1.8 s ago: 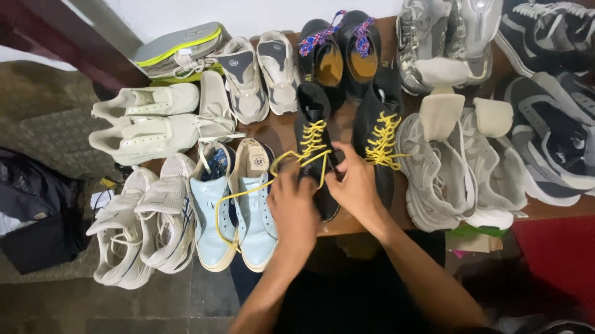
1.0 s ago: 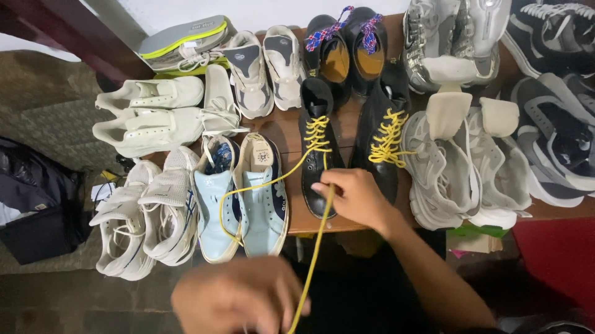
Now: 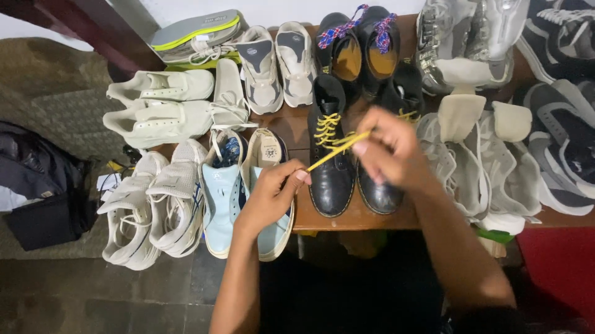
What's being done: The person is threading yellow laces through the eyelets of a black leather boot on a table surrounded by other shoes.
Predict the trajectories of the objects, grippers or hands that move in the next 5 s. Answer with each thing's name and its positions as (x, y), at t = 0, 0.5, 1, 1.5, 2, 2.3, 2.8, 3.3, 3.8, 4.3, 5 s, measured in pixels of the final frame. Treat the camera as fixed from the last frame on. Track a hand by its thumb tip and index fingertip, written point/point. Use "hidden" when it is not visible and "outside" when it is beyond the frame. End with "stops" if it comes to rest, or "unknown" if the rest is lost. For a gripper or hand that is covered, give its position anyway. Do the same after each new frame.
left hand: (306, 169)/(310, 185) (306, 162)/(313, 157) (303, 148)/(304, 150) (310, 151)/(307, 149) (313, 152)/(311, 152) (309, 152)/(307, 150) (321, 169)/(306, 165) (323, 168)/(308, 160) (328, 168)/(328, 145) (284, 167)/(303, 181) (331, 158)/(310, 158)
right hand: (357, 144)/(357, 145) (369, 98)/(389, 56) (325, 159)/(329, 154) (326, 157)/(326, 155) (324, 157)/(326, 155) (322, 157)/(321, 155) (321, 154)/(324, 157) (412, 159)/(403, 148) (521, 146)/(502, 150) (344, 159)/(346, 151) (332, 210)/(338, 217)

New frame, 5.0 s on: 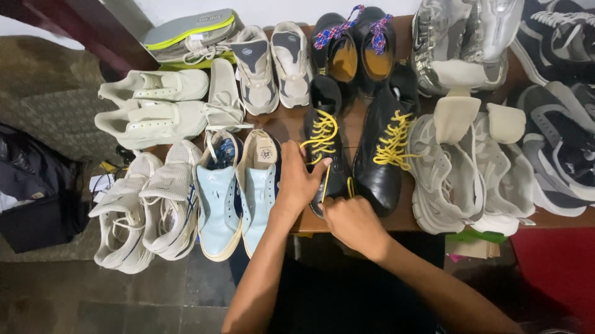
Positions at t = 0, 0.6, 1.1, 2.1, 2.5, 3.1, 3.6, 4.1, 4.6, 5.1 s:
left hand: (326, 158)/(305, 159) (325, 168)/(313, 177) (358, 260)/(360, 237) (294, 186)/(295, 192) (128, 185)/(159, 191) (327, 190)/(333, 149) (305, 176)/(310, 167) (335, 202)/(335, 193) (249, 122)/(259, 139) (273, 142)/(252, 132)
right hand: (327, 210)/(334, 218) (334, 210)/(339, 204) (335, 234)/(339, 223) (378, 269)/(385, 255) (485, 186)/(495, 172) (334, 179)/(347, 182) (314, 199)/(332, 185) (328, 197)/(333, 192) (360, 154)/(357, 175) (341, 155)/(339, 150)

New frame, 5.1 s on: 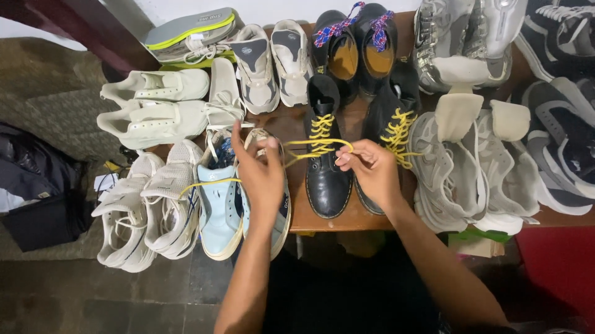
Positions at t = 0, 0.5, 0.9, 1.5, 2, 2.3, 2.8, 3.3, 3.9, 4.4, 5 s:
left hand: (273, 143)/(252, 133) (325, 167)/(325, 166) (329, 165)/(328, 161) (316, 203)/(323, 202) (336, 304)/(337, 306) (314, 174)/(301, 158) (310, 180)/(322, 194) (301, 186)/(312, 189) (306, 160)/(305, 159) (308, 165)/(304, 165) (313, 177)/(305, 167)
right hand: (342, 155)/(340, 150) (342, 156)/(343, 152) (340, 169)/(336, 159) (343, 177)/(341, 160) (345, 193)/(328, 182) (369, 146)/(370, 125) (329, 184)/(320, 171) (371, 132)/(378, 120) (322, 169)/(322, 166) (319, 169)/(320, 165) (317, 162)/(314, 162)

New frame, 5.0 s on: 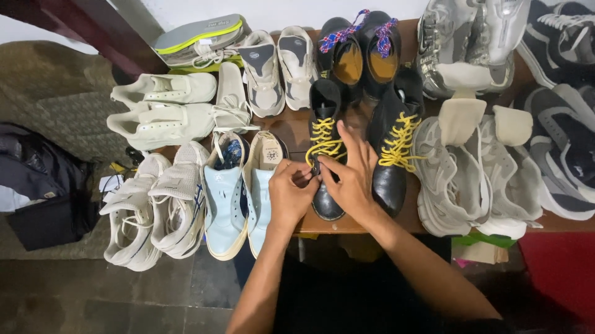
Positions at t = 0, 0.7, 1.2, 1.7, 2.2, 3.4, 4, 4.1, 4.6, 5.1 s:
yellow shoelace: (324, 142) (326, 147) (327, 151) (323, 144) (325, 147) (326, 153) (326, 151) (328, 153) (325, 153) (327, 145)
left hand: (318, 177)/(309, 167) (316, 176)/(309, 155) (321, 175)/(317, 153) (334, 210)/(330, 215) (347, 232)/(347, 233) (331, 204)/(342, 179) (361, 195)/(356, 192) (361, 191)/(351, 193) (359, 194)/(352, 191) (344, 162)/(361, 175)
right hand: (322, 162)/(319, 161) (384, 183)/(375, 189) (454, 235)/(439, 240) (343, 169)/(335, 152) (331, 171)/(341, 176) (330, 281)/(360, 271) (318, 287)/(340, 289) (326, 285)/(342, 294) (339, 270)/(354, 281) (339, 101)/(347, 48)

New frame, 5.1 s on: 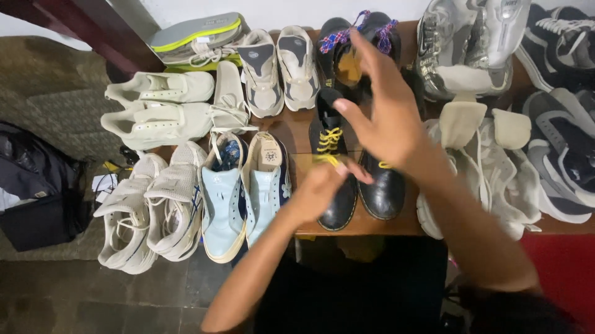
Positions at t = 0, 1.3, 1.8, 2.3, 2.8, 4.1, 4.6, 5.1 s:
yellow shoelace: (329, 148) (330, 160) (333, 156) (329, 156) (328, 155) (329, 158) stops
left hand: (347, 166)/(364, 179) (185, 171)/(190, 166) (324, 188)/(328, 148) (278, 154)/(286, 160) (331, 180)/(327, 179) (325, 197)/(329, 199) (341, 284)/(343, 293) (318, 195)/(311, 196)
right hand: (343, 105)/(353, 52) (410, 231)/(398, 231) (413, 221)/(399, 222) (346, 195)/(339, 196) (357, 172)/(357, 167) (345, 188)/(346, 166) (339, 190)/(338, 185) (408, 169)/(393, 137)

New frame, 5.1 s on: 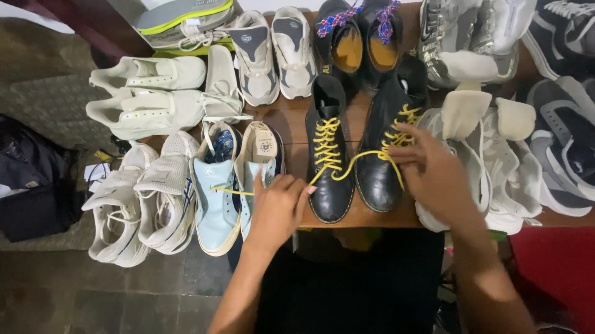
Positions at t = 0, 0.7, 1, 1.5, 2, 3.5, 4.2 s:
left hand: (313, 190)/(306, 190) (305, 206)/(307, 212) (301, 180)/(304, 177) (308, 173)/(307, 174) (310, 172)/(302, 176) (310, 181)/(309, 170) (309, 177)/(301, 163)
right hand: (406, 163)/(391, 129) (351, 153)/(359, 157) (355, 134)/(369, 102) (325, 178)/(327, 176) (322, 176)/(323, 175) (320, 174)/(318, 175) (382, 288)/(386, 303)

